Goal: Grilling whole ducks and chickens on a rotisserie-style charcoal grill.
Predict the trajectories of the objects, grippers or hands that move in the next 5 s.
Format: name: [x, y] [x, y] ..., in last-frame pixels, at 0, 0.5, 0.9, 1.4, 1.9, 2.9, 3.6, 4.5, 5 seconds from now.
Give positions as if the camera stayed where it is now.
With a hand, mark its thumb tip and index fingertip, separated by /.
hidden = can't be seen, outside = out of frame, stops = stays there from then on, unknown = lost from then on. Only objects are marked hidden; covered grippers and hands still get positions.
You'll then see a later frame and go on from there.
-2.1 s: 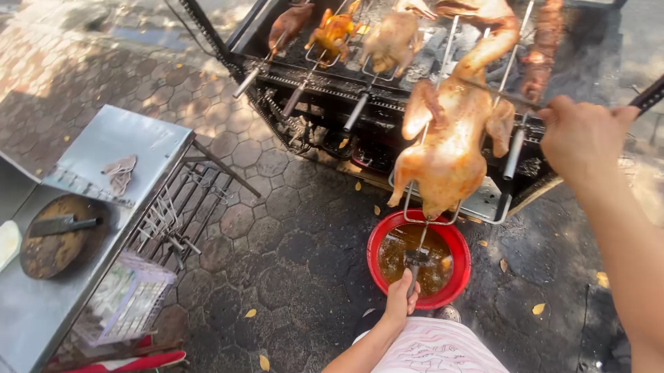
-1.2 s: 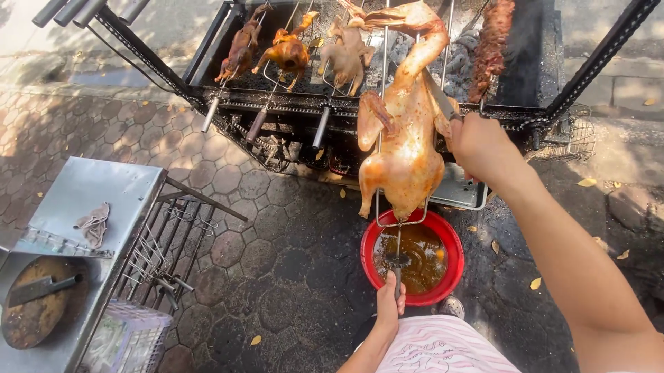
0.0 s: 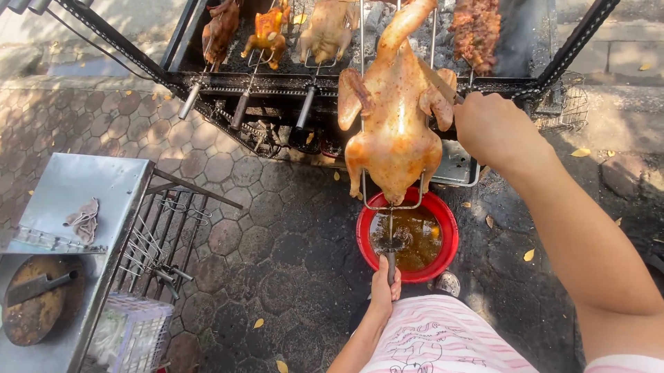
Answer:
large pale golden duck on a spit: [397, 119] [395, 122] [391, 112] [382, 110] [381, 106] [389, 110] [385, 112] [397, 153] [420, 30]
knife with a dark handle: [446, 89] [442, 99] [415, 158] [411, 156] [408, 169] [390, 231] [473, 208] [432, 212] [502, 194]
left hand: [380, 257]/[395, 281] [371, 257]/[385, 283] [361, 255]/[373, 282] [351, 257]/[364, 280] [345, 261]/[360, 286] [356, 263]/[371, 287] [372, 270]/[370, 280] [375, 290]/[371, 294] [424, 112]/[419, 125]
right hand: [461, 112]/[473, 124] [460, 123]/[475, 134] [433, 181]/[442, 175] [436, 181]/[444, 171] [430, 197]/[437, 191] [420, 257]/[425, 243] [483, 249]/[479, 261] [434, 217]/[429, 225] [519, 211]/[515, 218]

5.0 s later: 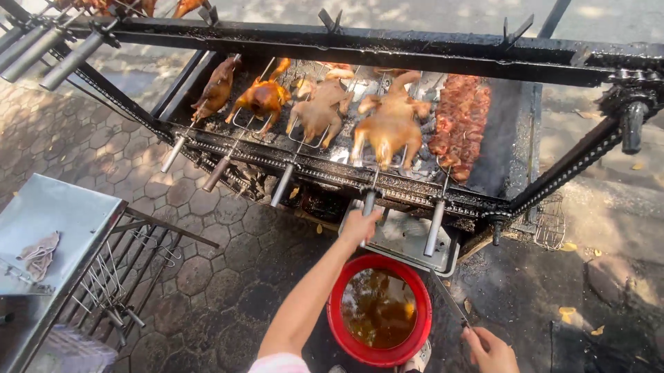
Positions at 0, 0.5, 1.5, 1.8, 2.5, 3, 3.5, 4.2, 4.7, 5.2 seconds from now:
large pale golden duck on a spit: [391, 122] [387, 112] [377, 125] stops
knife with a dark handle: [453, 306] [462, 301] [559, 259] [551, 260] [551, 260] hidden hidden hidden hidden hidden
red plastic basin: [379, 310] [379, 310] [379, 310] [379, 310] [379, 310] [367, 324] [361, 321] [261, 271] stops
small reddish-brown bird on a spit: [217, 88] [217, 88] [217, 88] [217, 88] [217, 88] [217, 88] [217, 88] [217, 88] [217, 88] [204, 101]
left hand: [380, 210]/[375, 222] [363, 200]/[352, 201] [357, 344]/[352, 335] outside outside outside [229, 362]/[233, 352] [216, 281]/[220, 275] [188, 251]/[192, 246] [188, 182]/[184, 178]
right hand: [467, 331]/[464, 336] [478, 329]/[472, 335] [568, 263]/[563, 260] [549, 291]/[534, 287] [404, 349]/[399, 343] [352, 370]/[350, 366] [352, 366]/[352, 364] [296, 204]/[305, 206] unknown

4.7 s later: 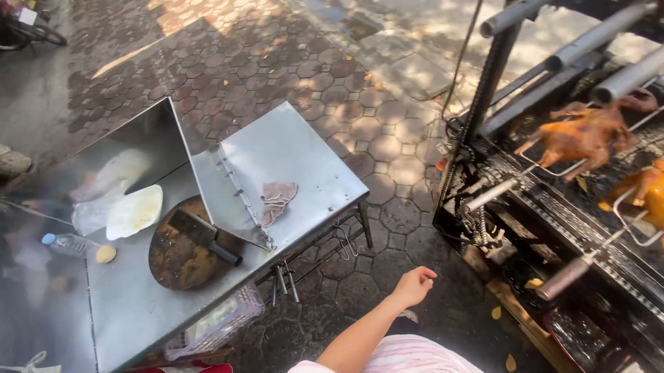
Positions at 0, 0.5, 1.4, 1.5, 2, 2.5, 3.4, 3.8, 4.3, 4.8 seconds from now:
small reddish-brown bird on a spit: [581, 135] [588, 122] [645, 77] [645, 77] [645, 77] [611, 106] [587, 127] [579, 130] [582, 126] [582, 117]
left hand: [431, 280]/[433, 274] [484, 206]/[473, 192] outside outside outside outside [489, 214]/[474, 200] [482, 205]/[475, 196] [476, 203]/[472, 195] [475, 208]/[470, 199]

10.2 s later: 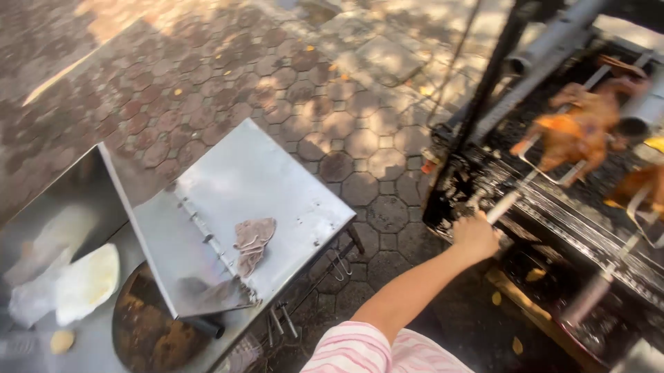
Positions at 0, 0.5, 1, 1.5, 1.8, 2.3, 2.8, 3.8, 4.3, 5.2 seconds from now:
small reddish-brown bird on a spit: [573, 130] [558, 126] [548, 113] [560, 135] [561, 133] [574, 132] [568, 129] [552, 134] [560, 129] [556, 123]
left hand: [499, 235]/[477, 221] [464, 223]/[457, 213] [467, 220]/[459, 212] [468, 216]/[458, 210] [467, 213]/[457, 210] [462, 212]/[454, 208] [460, 216]/[450, 209] [463, 216]/[455, 211] [461, 212]/[451, 205] [456, 216]/[446, 209]
right hand: [628, 293]/[645, 308] outside outside outside outside outside outside outside outside outside

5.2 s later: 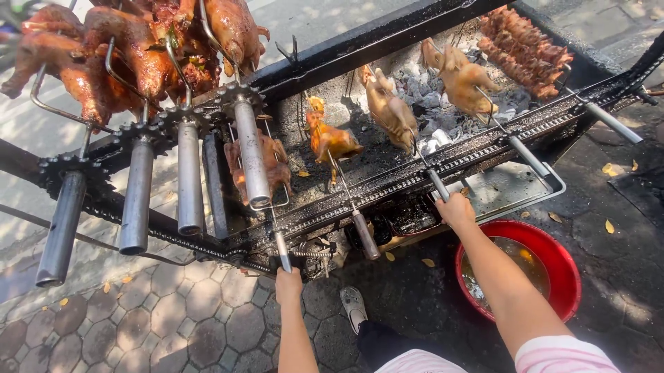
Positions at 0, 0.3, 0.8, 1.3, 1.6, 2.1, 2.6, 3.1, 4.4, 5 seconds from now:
left hand: [293, 267]/[285, 270] [294, 268]/[285, 271] [294, 270]/[285, 272] [291, 270]/[283, 272] [291, 272]/[282, 274] [294, 272]/[282, 275] [304, 265]/[274, 260] [295, 259]/[281, 259] [296, 265]/[288, 266] [297, 265]/[287, 266]
right hand: [440, 201]/[445, 206] [440, 202]/[445, 209] [439, 201]/[449, 205] [441, 198]/[448, 205] [440, 199]/[445, 207] [437, 202]/[441, 208] [437, 201]/[442, 207] [446, 195]/[452, 199] [440, 197]/[448, 198] [370, 227]/[378, 216]

